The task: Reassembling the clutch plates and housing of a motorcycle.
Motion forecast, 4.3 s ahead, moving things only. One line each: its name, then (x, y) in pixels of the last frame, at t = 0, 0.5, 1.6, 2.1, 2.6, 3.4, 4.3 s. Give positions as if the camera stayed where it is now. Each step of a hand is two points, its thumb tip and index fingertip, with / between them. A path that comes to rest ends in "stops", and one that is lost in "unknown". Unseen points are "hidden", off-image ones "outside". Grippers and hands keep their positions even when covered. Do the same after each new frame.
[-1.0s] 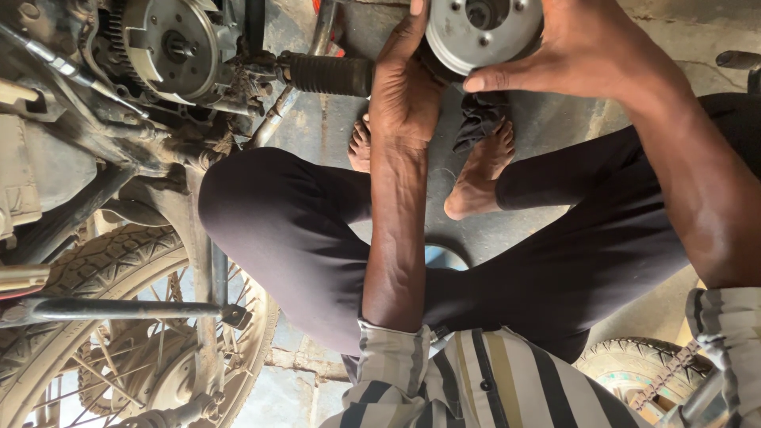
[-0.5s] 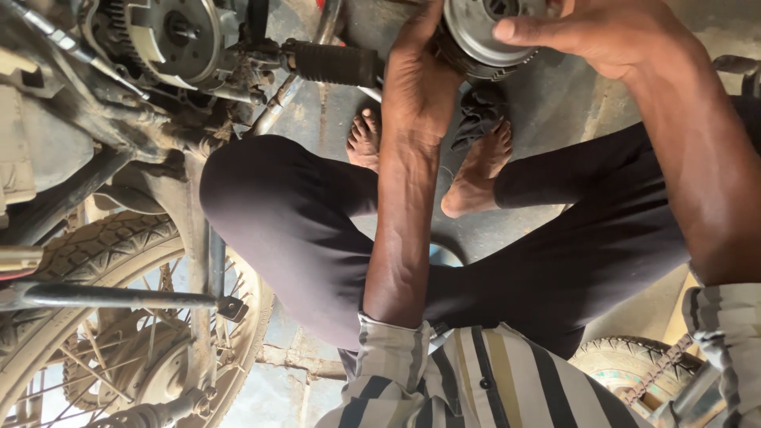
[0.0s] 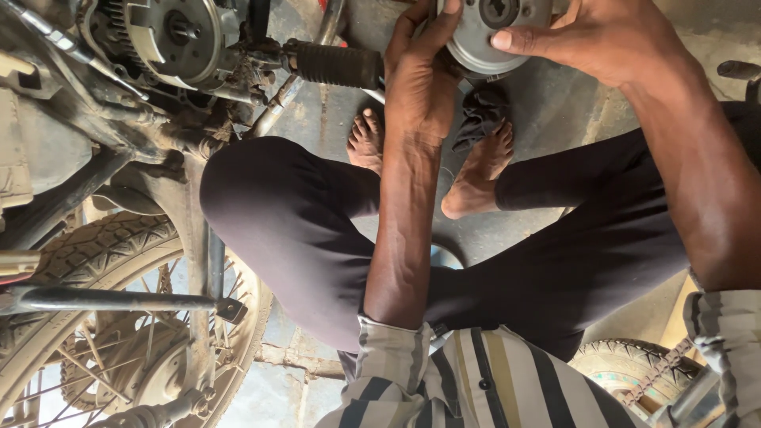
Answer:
round silver clutch plate assembly: (495, 21) (493, 16) (503, 15) (501, 19) (497, 11) (481, 27) (502, 52)
left hand: (446, 12)/outside (447, 15)/outside (466, 26)/outside (456, 20)/outside (453, 27)/outside (423, 19)/outside (442, 30)/(456, 2)
right hand: (508, 40)/(519, 9) (517, 37)/(530, 25) outside unknown

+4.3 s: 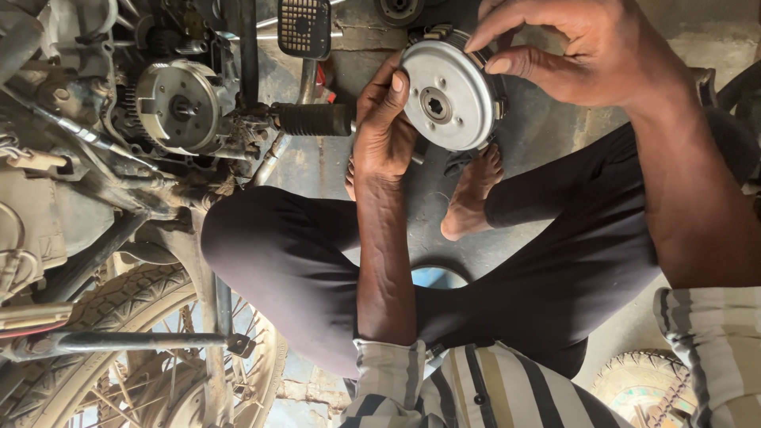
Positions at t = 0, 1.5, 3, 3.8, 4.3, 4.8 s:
round silver clutch plate assembly: (452, 92) (446, 103) (418, 94) (418, 110) (417, 79) (391, 88)
left hand: (399, 78)/(411, 51) (405, 93)/(427, 78) (409, 98)/(425, 85) (410, 97)/(425, 80) (373, 106)/(377, 94) (399, 162)/(383, 139)
right hand: (490, 74)/(481, 44) (472, 55)/(459, 43) (444, 75)/(439, 64) (424, 104)/(424, 92) (425, 76)/(437, 70) (410, 81)/(416, 76)

